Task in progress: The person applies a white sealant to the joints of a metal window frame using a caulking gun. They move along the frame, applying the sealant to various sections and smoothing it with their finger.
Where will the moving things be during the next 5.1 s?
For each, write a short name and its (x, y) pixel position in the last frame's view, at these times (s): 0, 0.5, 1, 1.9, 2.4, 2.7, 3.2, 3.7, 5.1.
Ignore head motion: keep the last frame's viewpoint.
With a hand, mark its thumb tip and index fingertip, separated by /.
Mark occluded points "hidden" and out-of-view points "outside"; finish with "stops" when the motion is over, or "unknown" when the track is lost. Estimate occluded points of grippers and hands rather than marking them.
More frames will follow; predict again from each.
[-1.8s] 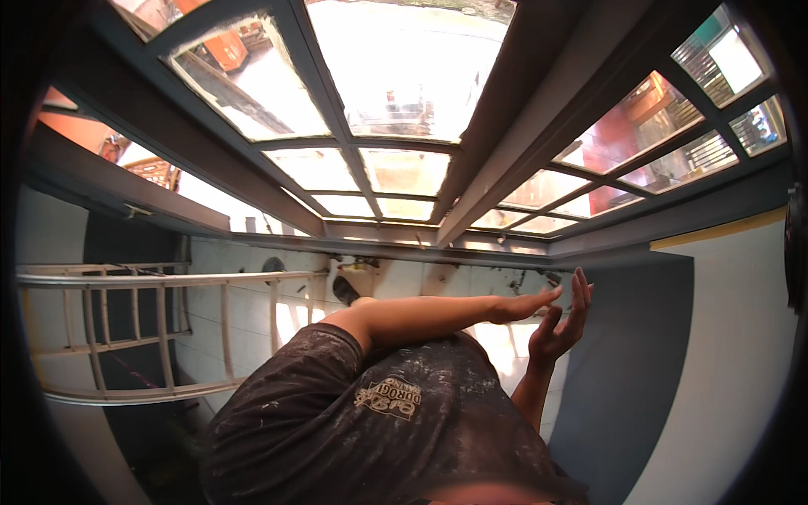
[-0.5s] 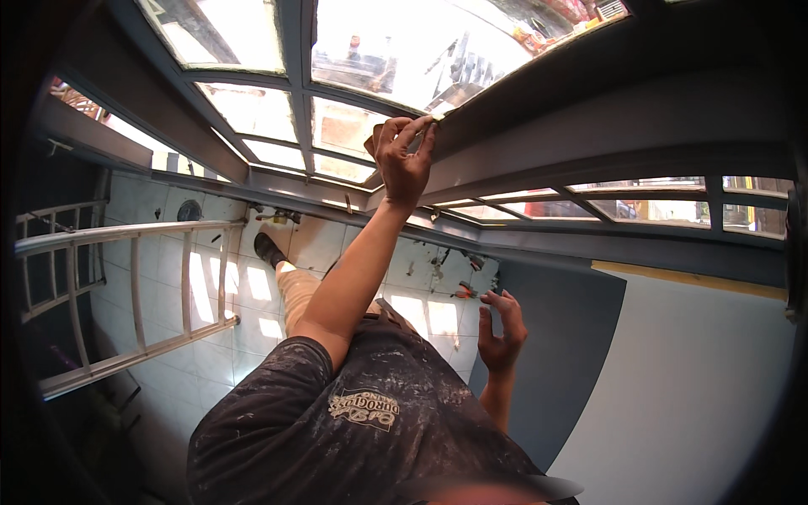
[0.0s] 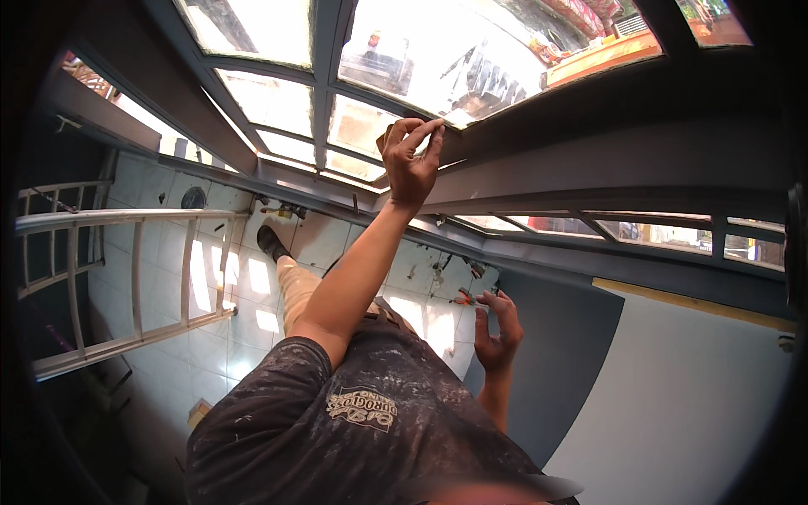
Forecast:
dark-framed multi-pane window sash: (323, 82) (323, 83) (321, 84) (323, 83) (326, 81) (324, 81) (320, 78) (323, 71) (306, 60)
left hand: (444, 133)/(442, 124) (453, 143)/(452, 129) (454, 153)/(449, 132) (471, 167)/(454, 129) (458, 169)/(455, 131) (457, 167)/(448, 125) (466, 168)/(451, 124) (453, 132)/(448, 120) (294, 147)/(284, 137)
right hand: (479, 308)/(483, 298) (475, 302)/(479, 290) (479, 296)/(484, 285) (468, 294)/(473, 283) (455, 292)/(461, 278) (463, 300)/(470, 286) (455, 302)/(461, 290) (443, 304)/(451, 289) (440, 288)/(451, 278)

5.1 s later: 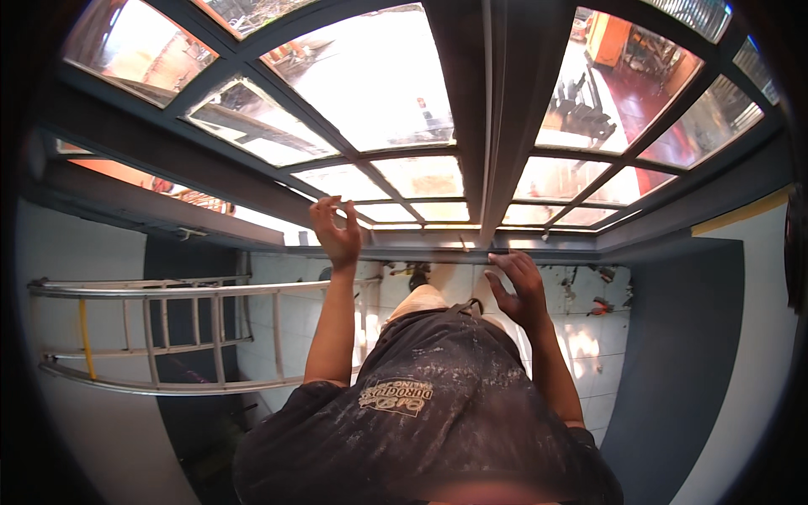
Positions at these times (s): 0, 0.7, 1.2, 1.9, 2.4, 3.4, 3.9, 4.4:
left hand: (350, 203)/(341, 199) (330, 146)/(322, 131) (334, 198)/(331, 186) (329, 223)/(330, 207) (332, 224)/(332, 208) (328, 225)/(333, 207) stops
right hand: (490, 274)/(493, 261) (445, 151)/(459, 143) (461, 150)/(472, 148) (464, 150)/(486, 151) (458, 151)/(484, 153) (463, 151)/(479, 151) (459, 153)/(463, 154) (459, 150)/(462, 152)

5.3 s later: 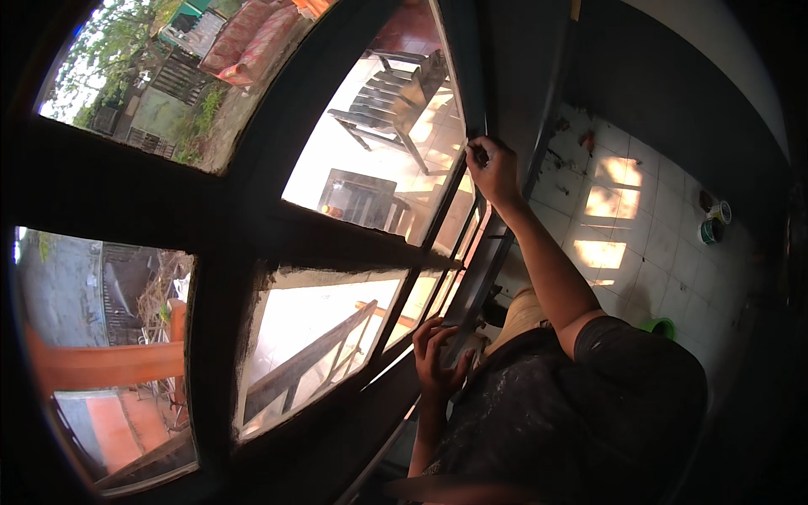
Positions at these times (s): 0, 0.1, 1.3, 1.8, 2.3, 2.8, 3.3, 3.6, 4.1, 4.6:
dark-framed multi-pane window sash: (385, 249) (385, 249) (400, 262) stops
left hand: (469, 348)/(454, 329) (471, 349)/(456, 329) (488, 347)/(475, 325) (476, 351)/(463, 336) (525, 322)/(517, 300) (538, 324)/(529, 304) (508, 205)/(524, 190) (547, 175)/(557, 171) (631, 135)/(636, 131) (599, 100)/(599, 82)
right hand: (465, 150)/(469, 147) (462, 152)/(467, 150) (461, 147)/(465, 142) (482, 130)/(487, 120) (470, 143)/(474, 153) (504, 130)/(496, 136) (542, 276)/(535, 258) (589, 242)/(579, 228) (632, 176)/(630, 161) (639, 154)/(615, 116)

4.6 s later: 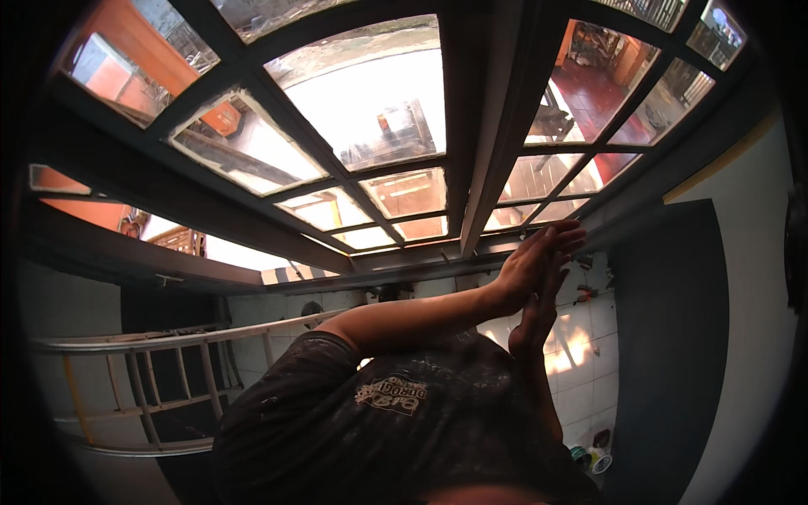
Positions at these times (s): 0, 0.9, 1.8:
left hand: (545, 224)/(575, 223) (556, 273)/(562, 276) (378, 282)/(385, 272)
right hand: (532, 295)/(554, 255) (559, 268)/(570, 242) (372, 192)/(381, 172)

